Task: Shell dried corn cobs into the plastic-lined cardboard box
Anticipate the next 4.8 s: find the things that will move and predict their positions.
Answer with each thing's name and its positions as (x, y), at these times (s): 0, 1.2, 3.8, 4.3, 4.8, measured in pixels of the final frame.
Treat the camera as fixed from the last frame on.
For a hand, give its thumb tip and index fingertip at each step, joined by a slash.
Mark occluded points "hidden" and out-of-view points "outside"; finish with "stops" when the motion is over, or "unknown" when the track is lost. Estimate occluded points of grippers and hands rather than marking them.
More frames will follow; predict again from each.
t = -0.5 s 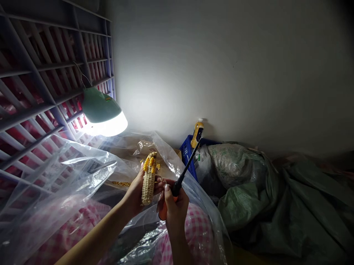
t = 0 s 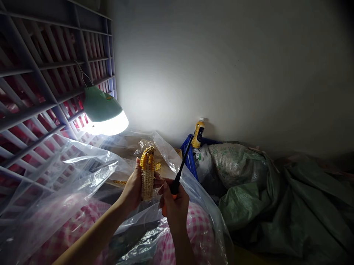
orange-handled screwdriver: (176, 183) (175, 183) (151, 207) stops
right hand: (165, 182)/(162, 182) (166, 179)/(161, 180) (149, 206)/(144, 208) (149, 206)/(144, 210) (150, 205)/(145, 214)

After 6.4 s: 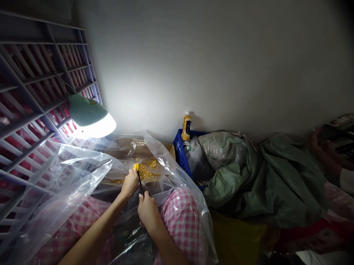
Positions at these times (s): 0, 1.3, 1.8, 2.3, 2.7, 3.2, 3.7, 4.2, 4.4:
dried corn cob: (136, 169) (138, 176) (135, 167) (136, 167) (136, 167) (135, 171) (135, 173) (140, 170) (134, 167)
right hand: (141, 195)/(138, 198) (144, 184)/(141, 191) (147, 188)/(146, 195) (145, 190)/(143, 197) (145, 190)/(143, 196) (143, 189)/(138, 197) (142, 187)/(138, 195) (146, 179)/(141, 186) (145, 182)/(143, 190)

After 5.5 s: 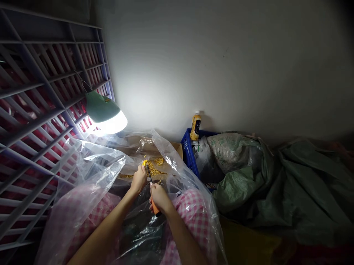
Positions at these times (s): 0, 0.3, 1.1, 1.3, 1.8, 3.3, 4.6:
dried corn cob: (144, 166) (145, 167) (146, 164) (143, 162) (144, 162) (147, 174) (141, 165)
orange-handled screwdriver: (152, 190) (154, 188) (154, 182) (152, 185) (153, 184) (156, 188) (154, 184)
left hand: (144, 165)/(146, 169) (144, 166)/(146, 170) (143, 161)/(149, 165) (141, 161)/(149, 166) (140, 160)/(146, 170) (143, 170)/(147, 178) (138, 165)/(142, 170)
right hand: (152, 183)/(149, 190) (153, 181)/(149, 189) (156, 175)/(151, 182) (150, 181)/(148, 186) (152, 181)/(149, 186) (158, 176)/(153, 184) (154, 181)/(152, 187)

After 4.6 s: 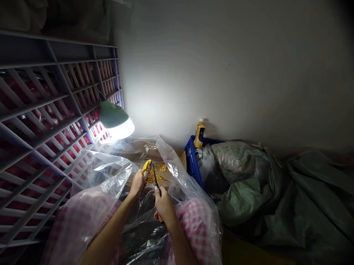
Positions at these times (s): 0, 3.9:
dried corn cob: (145, 170) (151, 158)
orange-handled screwdriver: (158, 190) (207, 157)
left hand: (142, 170)/(146, 175) (147, 162)/(147, 166)
right hand: (157, 187)/(155, 194) (163, 144)/(154, 155)

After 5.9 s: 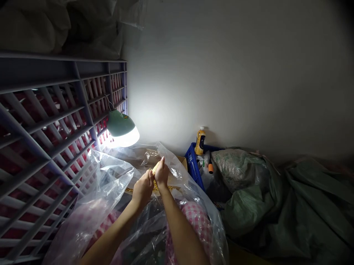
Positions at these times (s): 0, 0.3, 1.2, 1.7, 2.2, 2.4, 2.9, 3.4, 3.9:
dried corn cob: (155, 169) (151, 166) (151, 167) (154, 168) (150, 170) (151, 171) (151, 164) (142, 175) (142, 181)
left hand: (150, 171)/(153, 177) (146, 166)/(151, 172) (149, 166)/(153, 172) (150, 170)/(156, 181) (147, 171)/(156, 180) (146, 169)/(156, 180) (150, 167)/(156, 172) (141, 159)/(141, 165) (143, 165)/(139, 171)
right hand: (164, 157)/(158, 168) (168, 156)/(156, 166) (163, 156)/(156, 165) (160, 159)/(152, 164) (158, 160)/(150, 170) (163, 159)/(153, 170) (157, 163)/(148, 168) (146, 173)/(143, 180) (147, 176)/(142, 186)

